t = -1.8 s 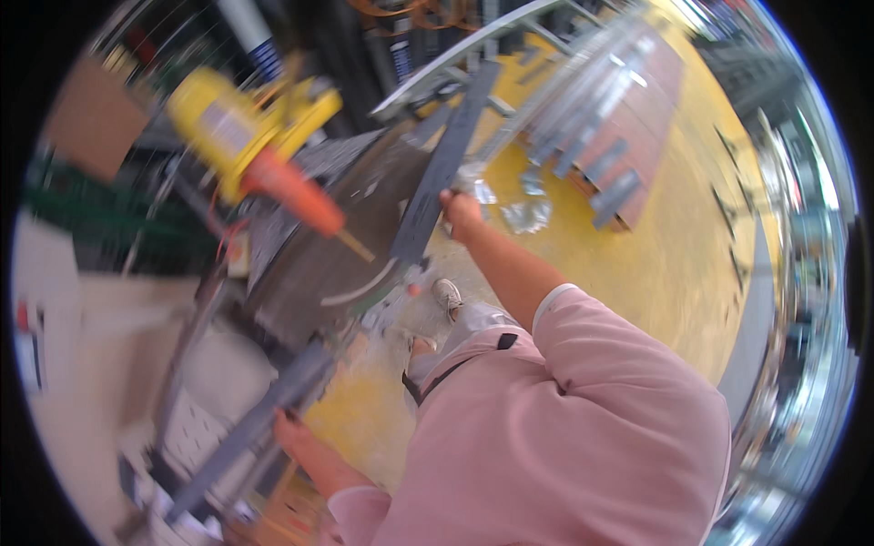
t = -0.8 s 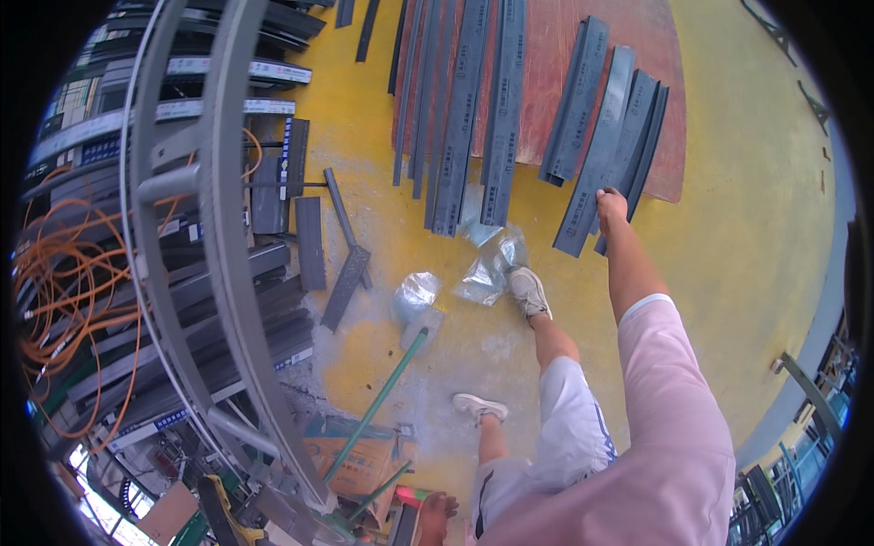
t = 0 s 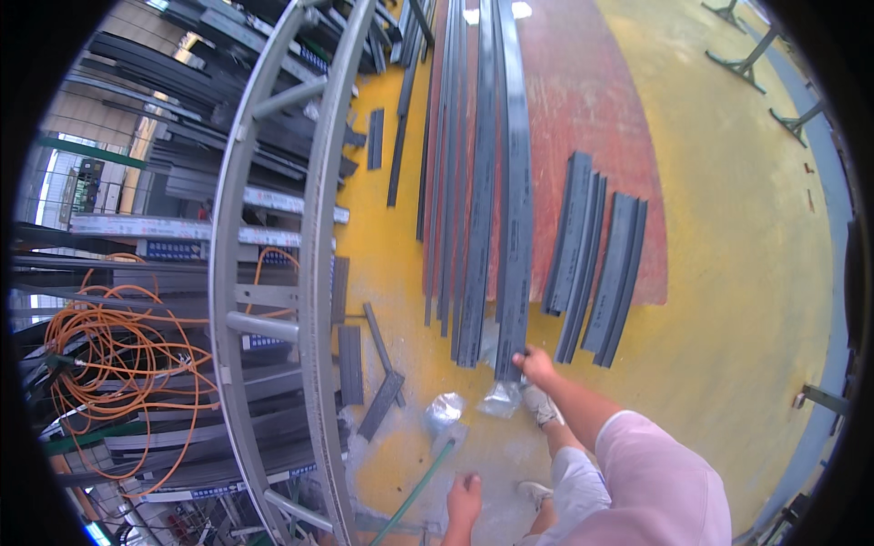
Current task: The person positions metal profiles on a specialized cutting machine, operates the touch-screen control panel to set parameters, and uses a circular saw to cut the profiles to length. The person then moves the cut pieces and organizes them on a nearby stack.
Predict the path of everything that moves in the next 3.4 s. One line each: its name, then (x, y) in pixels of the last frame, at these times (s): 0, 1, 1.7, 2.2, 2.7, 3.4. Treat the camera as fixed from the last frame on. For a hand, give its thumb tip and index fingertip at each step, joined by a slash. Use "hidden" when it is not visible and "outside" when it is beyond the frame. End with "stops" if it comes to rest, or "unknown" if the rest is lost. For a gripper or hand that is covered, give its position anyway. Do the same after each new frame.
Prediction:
long gray metal profile: (516, 177) (522, 248) outside hidden hidden hidden
left hand: (477, 479)/(473, 476) (526, 424)/(490, 401) outside outside outside outside
right hand: (514, 359)/(519, 353) (501, 523)/(498, 519) (549, 369)/(468, 384) outside outside outside

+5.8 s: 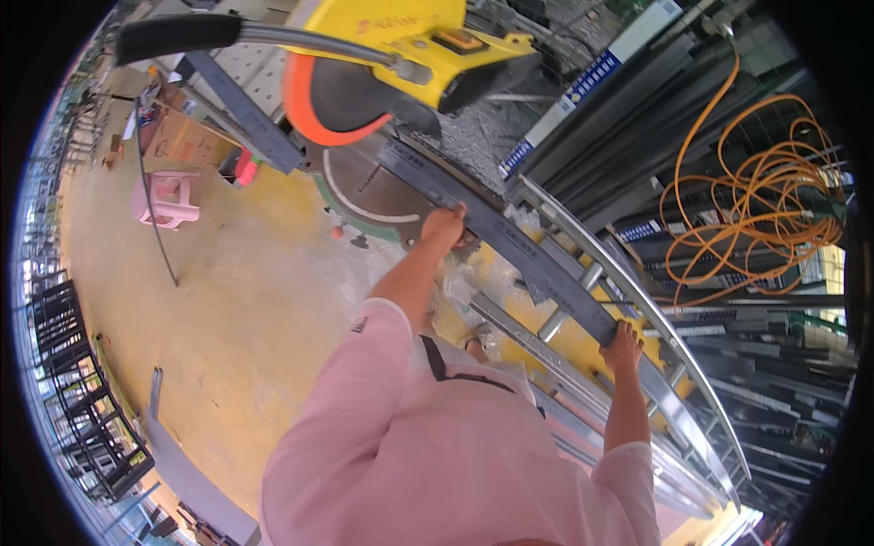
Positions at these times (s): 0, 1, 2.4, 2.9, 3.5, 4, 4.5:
long gray metal profile: (546, 273) (583, 334) (560, 297) (556, 271) (423, 169) (411, 164) (382, 146)
yellow circular saw head: (382, 48) (308, 115) (381, 38) stops
left hand: (463, 207)/(463, 232) (476, 201)/(475, 222) (483, 206)/(482, 228) (443, 204)/(447, 217) (359, 159)/(361, 171) (351, 130)/(354, 141) (351, 129)/(353, 139)
right hand: (605, 349)/(622, 324) (252, 292)/(251, 267) (526, 276)/(514, 273) (606, 315)/(602, 312) (457, 203)/(449, 205) (491, 224)/(489, 221) (429, 175)/(428, 176)

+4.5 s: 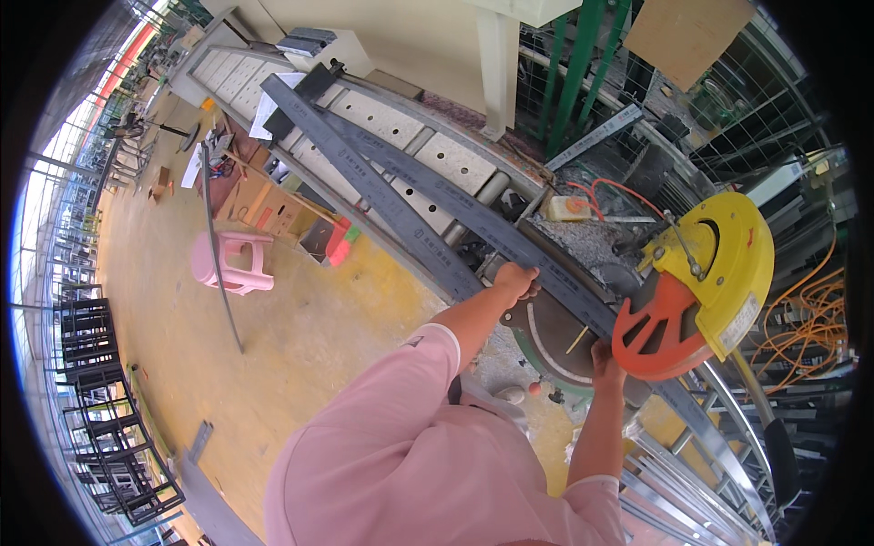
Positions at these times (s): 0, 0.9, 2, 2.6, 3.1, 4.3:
medium-length gray metal profile: (369, 184) (369, 184) (369, 184) (369, 184) (355, 159) (248, 428)
long gray metal profile: (587, 307) (666, 388) (671, 441) (671, 441) (671, 441) hidden
medium-length gray metal profile: hidden hidden (458, 203) (411, 184) (433, 176) (272, 389)
yellow circular saw head: (703, 284) (695, 340) (715, 337) (697, 289) stops
left hand: (536, 269)/(536, 279) (528, 256)/(526, 263) (510, 246)/(508, 244) (498, 345)/(499, 328) (380, 186)/(382, 190) (249, 429)/(250, 427)
right hand: (623, 337)/(617, 334) (691, 522)/(674, 491) (653, 516)/(687, 500) (520, 387)/(543, 356) (488, 376)/(511, 343) (393, 484)/(367, 451)

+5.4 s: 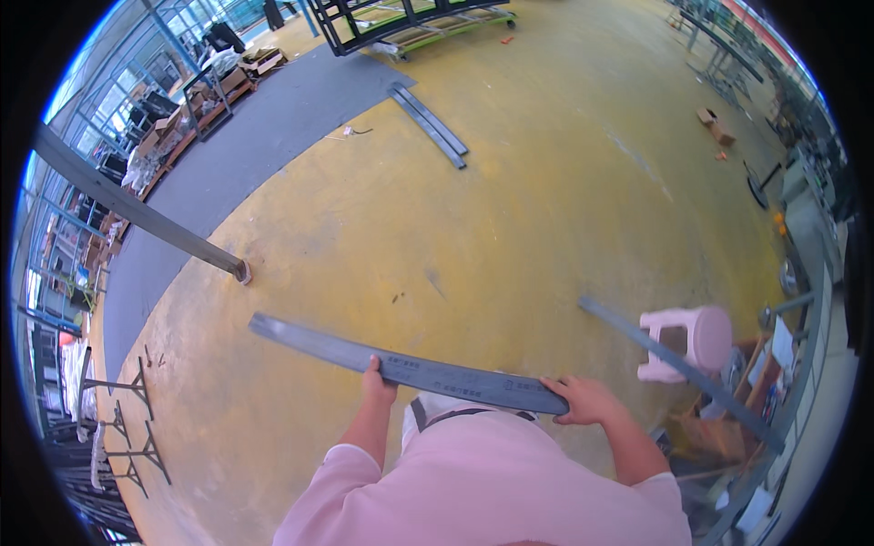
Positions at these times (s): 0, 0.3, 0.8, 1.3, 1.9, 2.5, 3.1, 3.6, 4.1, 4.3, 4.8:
medium-length gray metal profile: (407, 373) (408, 301) (417, 103) (428, 87) (445, 110) stops
medium-length gray metal profile: (407, 373) (409, 311) (420, 109) (429, 89) (445, 110) stops
left hand: (372, 356)/(382, 352) (368, 295)/(376, 292) (401, 118)/(407, 122) (366, 200)/(367, 210) (359, 162)/(359, 170) (373, 124)/(368, 133) (471, 237)/(476, 240) (529, 356)/(524, 350) (630, 528)/(630, 514) (625, 511)/(625, 498) (664, 507)/(661, 500)
right hand: (560, 421)/(546, 380) (539, 272)/(512, 245) (460, 119)/(464, 108) (442, 94)/(448, 86) (460, 126)/(465, 116) (461, 235)/(466, 242) (360, 400)/(361, 401) (408, 500)/(413, 499) (453, 533)/(451, 527) outside outside

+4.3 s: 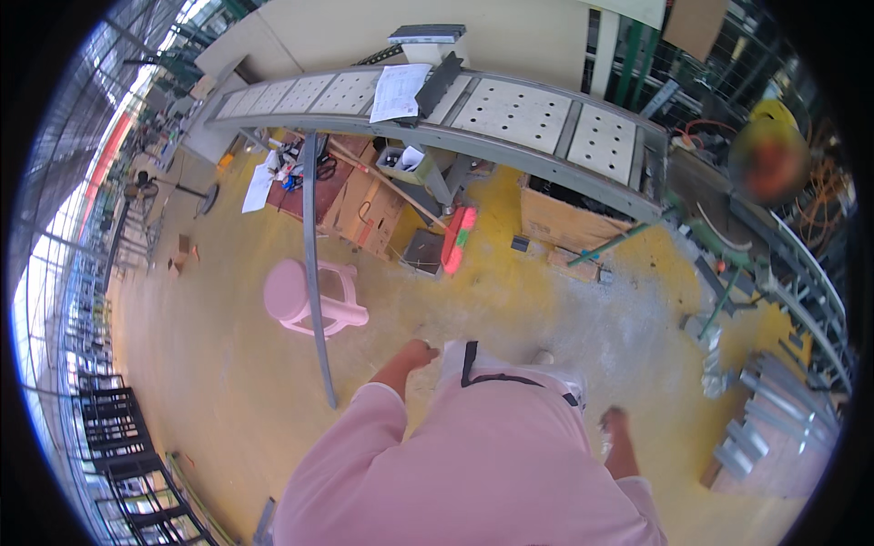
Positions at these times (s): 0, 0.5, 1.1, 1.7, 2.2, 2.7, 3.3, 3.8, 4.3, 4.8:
left hand: (439, 346)/(427, 353) (445, 247)/(440, 255) (470, 141)/(470, 159) stops
right hand: (603, 414)/(603, 414) (636, 273)/(635, 270) (641, 258)/(645, 246) (619, 215)/(626, 214) (621, 232)/(624, 228) (621, 235)/(624, 236) (609, 224)/(627, 215) (609, 225)/(627, 215) (613, 222)/(619, 222) (614, 225)/(618, 223)

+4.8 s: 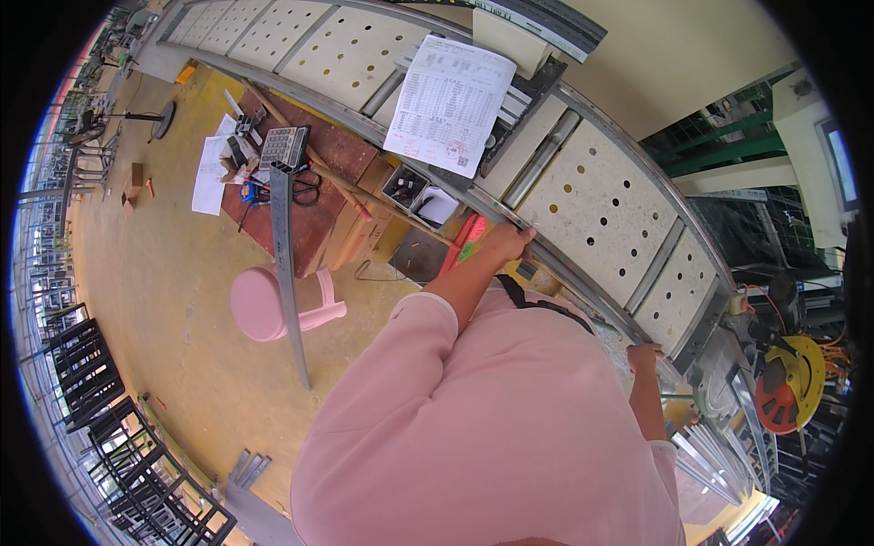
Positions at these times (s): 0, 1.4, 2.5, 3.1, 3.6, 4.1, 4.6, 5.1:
left hand: (533, 232)/(523, 250) (515, 232)/(507, 245) (435, 324)/(436, 320) (434, 341)/(437, 344) (442, 334)/(442, 340) (443, 336)/(443, 340) (446, 336)/(445, 337) (462, 352)/(461, 346)
right hand: (634, 360)/(639, 354) (715, 267)/(710, 273) unknown

